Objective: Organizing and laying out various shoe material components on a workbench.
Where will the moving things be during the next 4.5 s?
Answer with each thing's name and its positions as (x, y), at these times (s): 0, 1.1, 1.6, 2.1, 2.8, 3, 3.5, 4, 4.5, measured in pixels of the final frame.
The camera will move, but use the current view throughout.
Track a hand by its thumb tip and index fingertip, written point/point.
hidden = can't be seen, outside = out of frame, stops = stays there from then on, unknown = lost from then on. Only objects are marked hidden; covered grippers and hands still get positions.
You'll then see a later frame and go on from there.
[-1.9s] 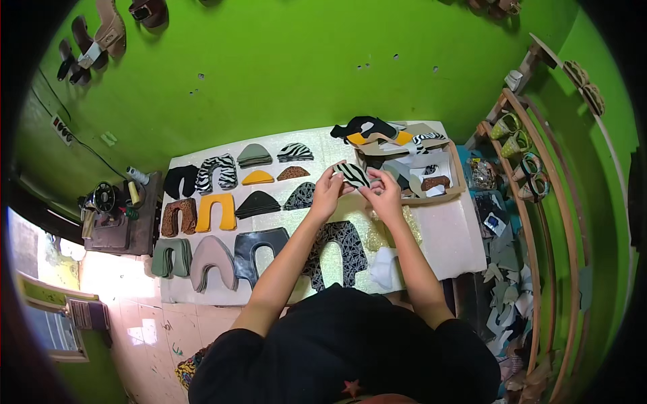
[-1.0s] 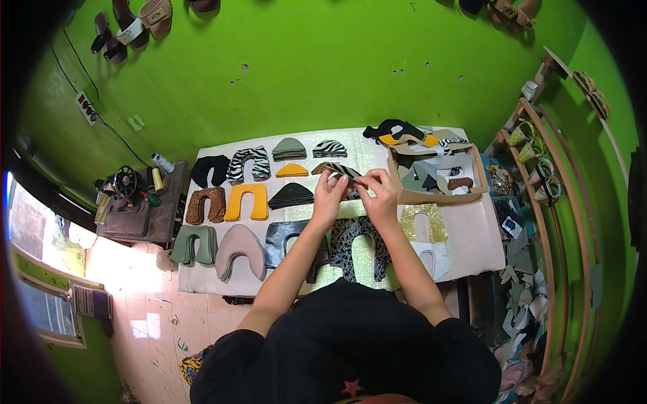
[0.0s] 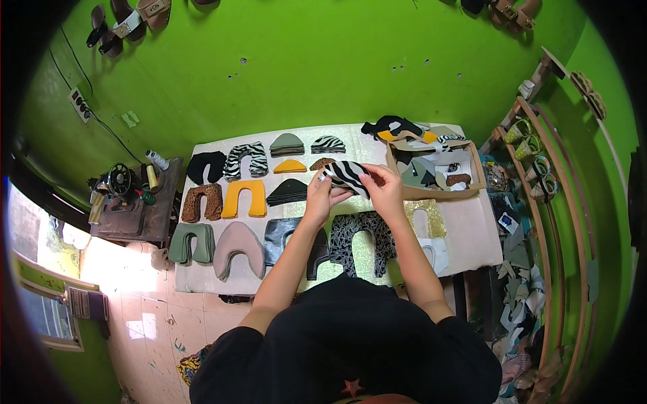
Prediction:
zebra-print half-round pieces: (348, 176) (345, 177) (346, 178) (346, 179) (337, 179) (338, 175) (329, 141) (329, 145) (331, 148)
left hand: (328, 176)/(332, 166) (335, 186)/(335, 163) (333, 186)/(336, 165) (337, 183)/(335, 165) (326, 184)/(323, 171) (322, 181)/(322, 172) (315, 149)/(315, 142) (315, 151)/(316, 144) (321, 155)/(323, 145)
right hand: (363, 175)/(365, 166) (361, 177)/(363, 171) (361, 176)/(364, 173) (359, 177)/(364, 175) (356, 189)/(358, 192) (357, 180)/(360, 178) (342, 146)/(346, 144) (341, 152)/(345, 142) (339, 160)/(338, 147)

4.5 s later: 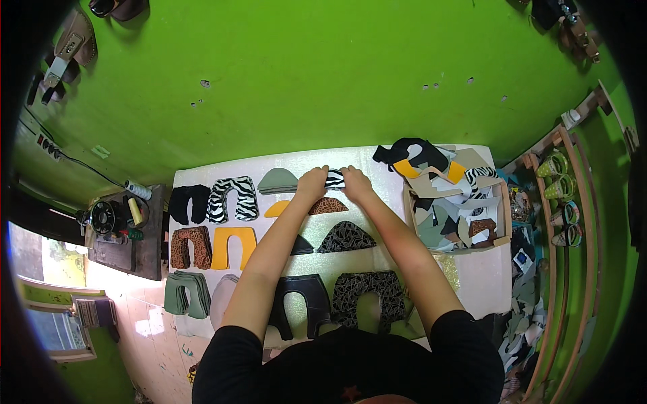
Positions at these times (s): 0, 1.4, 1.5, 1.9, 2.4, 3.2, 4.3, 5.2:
green half-round pieces: hidden (427, 220) (427, 220) (427, 220) (443, 212) (439, 213) (412, 230) (351, 245)
left hand: (321, 186)/(324, 173) (415, 237)/(408, 205) (414, 237)/(406, 206) (418, 222)/(418, 214) (421, 222)/(421, 221) (428, 209)/(424, 207) (403, 229)/(409, 227) (346, 248)/(352, 242)
right hand: (344, 190)/(343, 174) (452, 177)/(447, 176) (442, 189)/(437, 190) (437, 212)/(440, 204) (465, 201)/(468, 199) (466, 205)/(466, 200) (418, 234)/(428, 224) (362, 243)/(370, 242)

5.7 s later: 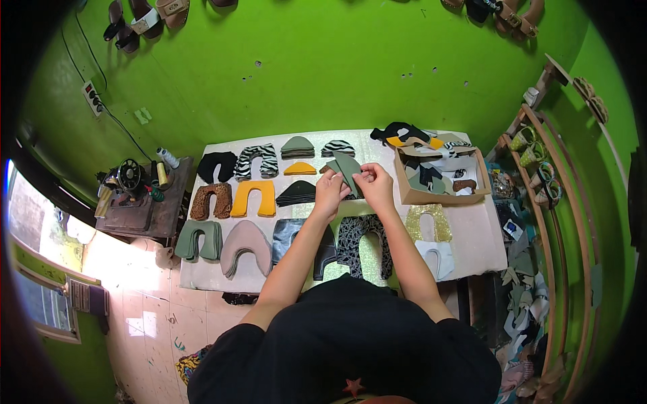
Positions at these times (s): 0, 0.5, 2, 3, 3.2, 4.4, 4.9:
green half-round pieces: (347, 171) (345, 175) (349, 180) (323, 176) (313, 165) (298, 147) (299, 145)
left hand: (342, 172)/(347, 167) (337, 175)/(343, 171) (339, 178)/(348, 175) (321, 179)/(322, 177) (307, 169)/(308, 167) (285, 156)/(284, 153) (342, 175)/(335, 165)
right hand: (354, 175)/(362, 169) (355, 177)/(359, 173) (355, 184)/(359, 175) (338, 187)/(342, 182) (327, 171)/(332, 167) (310, 156)/(313, 153) (351, 193)/(352, 187)

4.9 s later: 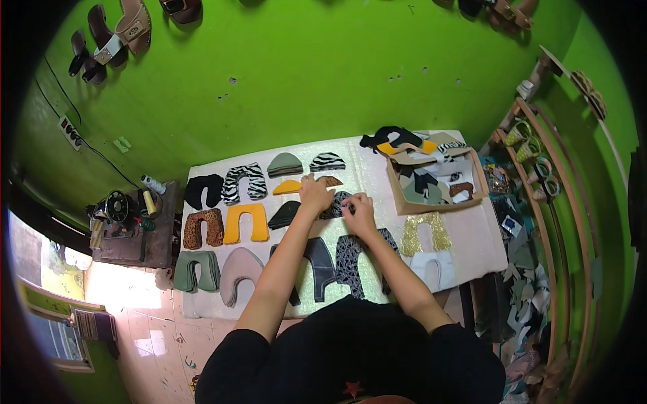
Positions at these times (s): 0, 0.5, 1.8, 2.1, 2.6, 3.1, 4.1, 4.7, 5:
green half-round pieces with beige backs: hidden hidden (450, 169) (450, 169) (450, 169) (445, 168) (446, 175) (439, 169) (433, 172)
left hand: (334, 191)/(325, 181) (404, 215)/(404, 199) (410, 229)/(407, 228) (413, 216)/(413, 205) (415, 192)/(411, 177) (413, 193)/(415, 184) (404, 181)/(403, 179) (399, 189)/(397, 187) (396, 191)/(393, 190)
right hand: (345, 210)/(345, 204) (416, 187)/(422, 180) (431, 170)/(430, 163) (432, 171)/(432, 167) (433, 180)/(436, 176) (418, 182)/(416, 184) (422, 188)/(422, 188) (415, 196)/(409, 183) (414, 196)/(411, 187)

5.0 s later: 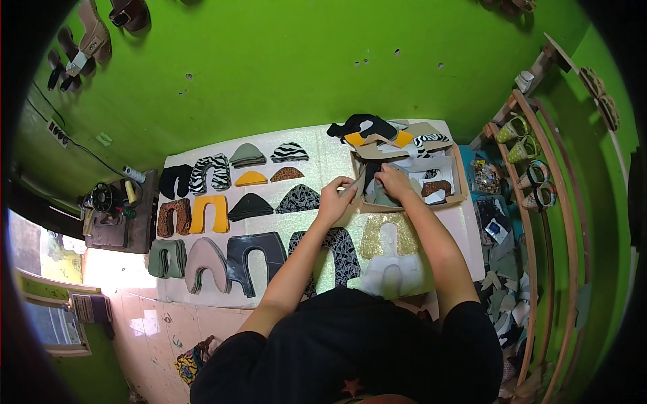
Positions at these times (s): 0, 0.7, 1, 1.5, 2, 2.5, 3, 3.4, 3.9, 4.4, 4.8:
green half-round pieces with beige backs: (360, 183) (329, 209) (314, 233) (250, 276) (217, 273) (201, 267) (224, 260) (209, 274) (207, 278) (199, 278) (195, 282)
left hand: (356, 188)/(354, 185) (342, 194)/(342, 181) (337, 205)/(331, 179) (324, 221)/(316, 192) (294, 223)/(285, 184) (283, 212)/(281, 184) (283, 200)/(284, 188) (280, 205)/(291, 191) (278, 212)/(291, 193) (273, 205)/(288, 191) (273, 205)/(288, 190)
right hand: (385, 191)/(381, 181) (390, 181)/(393, 175) (358, 190)/(363, 185) (306, 209)/(310, 206) (295, 208)/(304, 199) (292, 201)/(300, 195) (295, 204)/(303, 204) (299, 205)/(300, 196) (304, 199)/(303, 190) (293, 203)/(293, 196) (291, 206)/(290, 197)

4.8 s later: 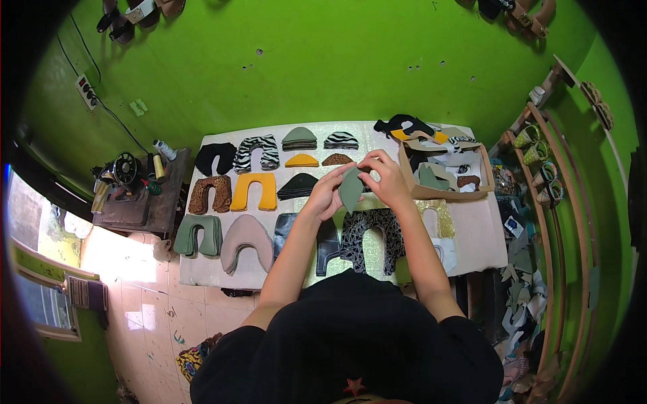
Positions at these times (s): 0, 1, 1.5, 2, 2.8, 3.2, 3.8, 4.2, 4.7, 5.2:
green half-round pieces with beige backs: (351, 188) (350, 189) (351, 194) (349, 195) (322, 172) (300, 136) stops
left hand: (343, 176)/(355, 164) (342, 175)/(350, 160) (344, 179)/(353, 163) (343, 179)/(352, 164) (316, 181)/(316, 173) (285, 142)/(285, 136) (285, 143)/(288, 141) (316, 159)/(317, 151) (400, 187)/(404, 176) (426, 168)/(420, 140)
right hand: (362, 176)/(364, 167) (362, 177)/(364, 171) (361, 178)/(362, 174) (358, 181)/(359, 177) (336, 165)/(338, 162) (313, 136)/(318, 132) (311, 143)/(314, 141) (351, 173)/(351, 170) (427, 179)/(428, 176) (439, 151)/(441, 146)

